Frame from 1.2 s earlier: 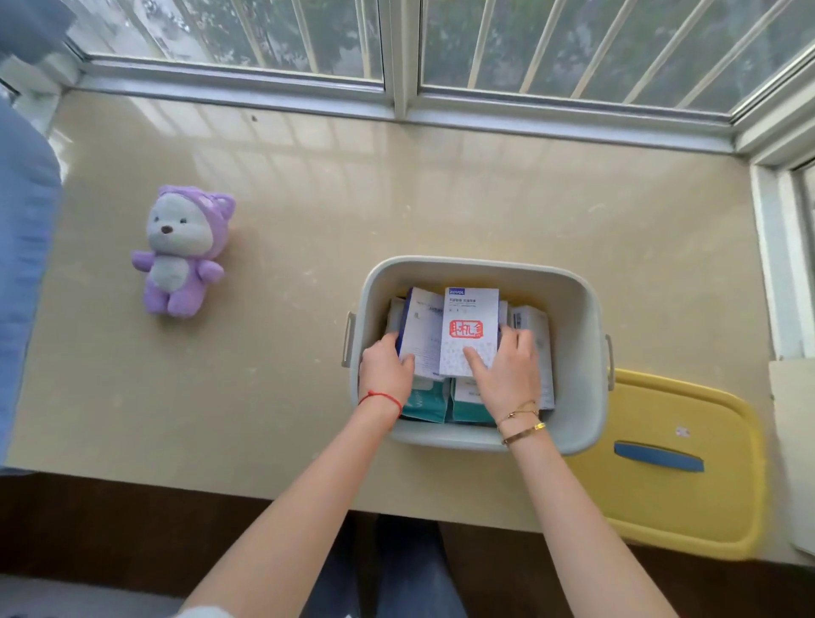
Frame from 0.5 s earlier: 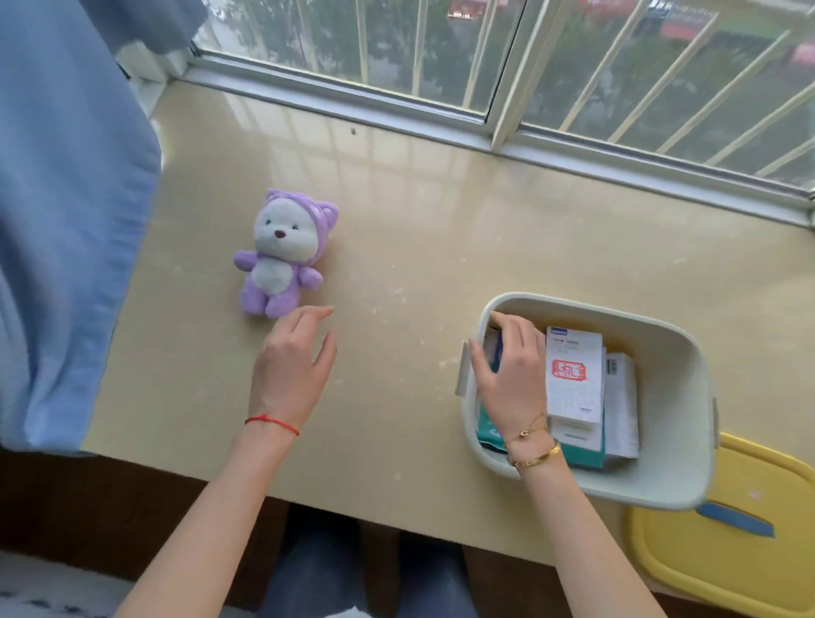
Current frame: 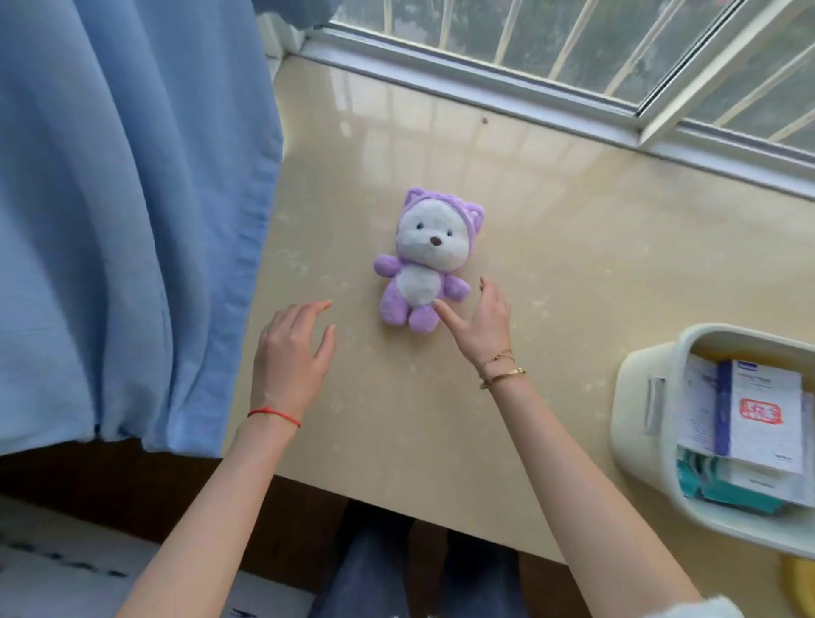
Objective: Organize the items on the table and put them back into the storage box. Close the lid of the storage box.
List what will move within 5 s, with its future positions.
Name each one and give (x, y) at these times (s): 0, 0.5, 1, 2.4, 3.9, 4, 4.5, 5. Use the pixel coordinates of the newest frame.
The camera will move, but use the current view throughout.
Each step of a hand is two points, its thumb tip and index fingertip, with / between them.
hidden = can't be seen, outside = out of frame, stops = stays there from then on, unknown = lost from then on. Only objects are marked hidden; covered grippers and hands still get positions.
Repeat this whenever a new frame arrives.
purple and white plush bear: (427, 260) (430, 265) (630, 367) outside outside outside hidden hidden
yellow lid with blue handle: (802, 586) (802, 586) (802, 586) (802, 586) outside outside outside (741, 417)
left hand: (326, 330)/(324, 306) (326, 340)/(331, 320) (462, 395)/(470, 366) outside outside outside outside (735, 477)/(699, 414)
right hand: (433, 305)/(480, 285) (412, 298)/(446, 282) (611, 418)/(644, 388) outside outside outside outside outside

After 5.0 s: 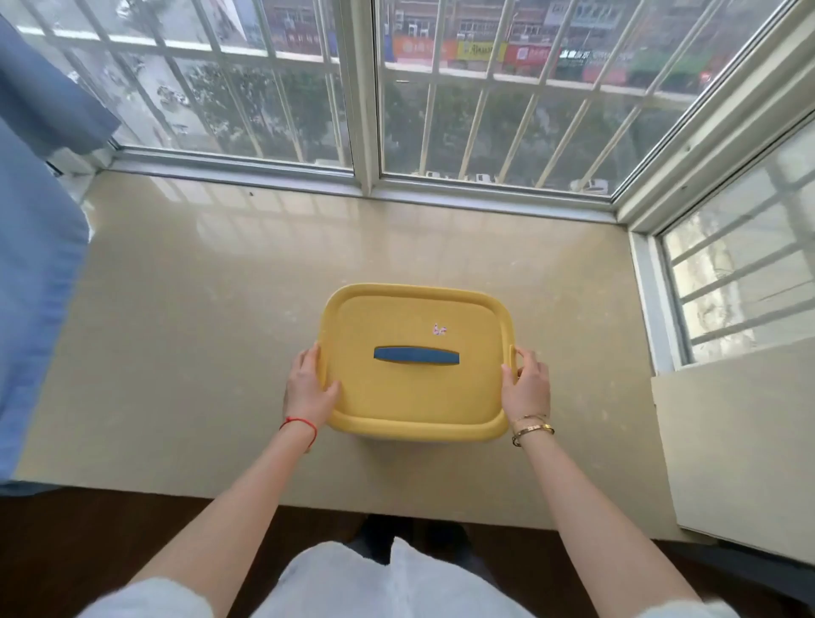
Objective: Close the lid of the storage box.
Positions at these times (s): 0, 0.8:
left hand: (336, 383)/(314, 348) (334, 361)/(306, 347)

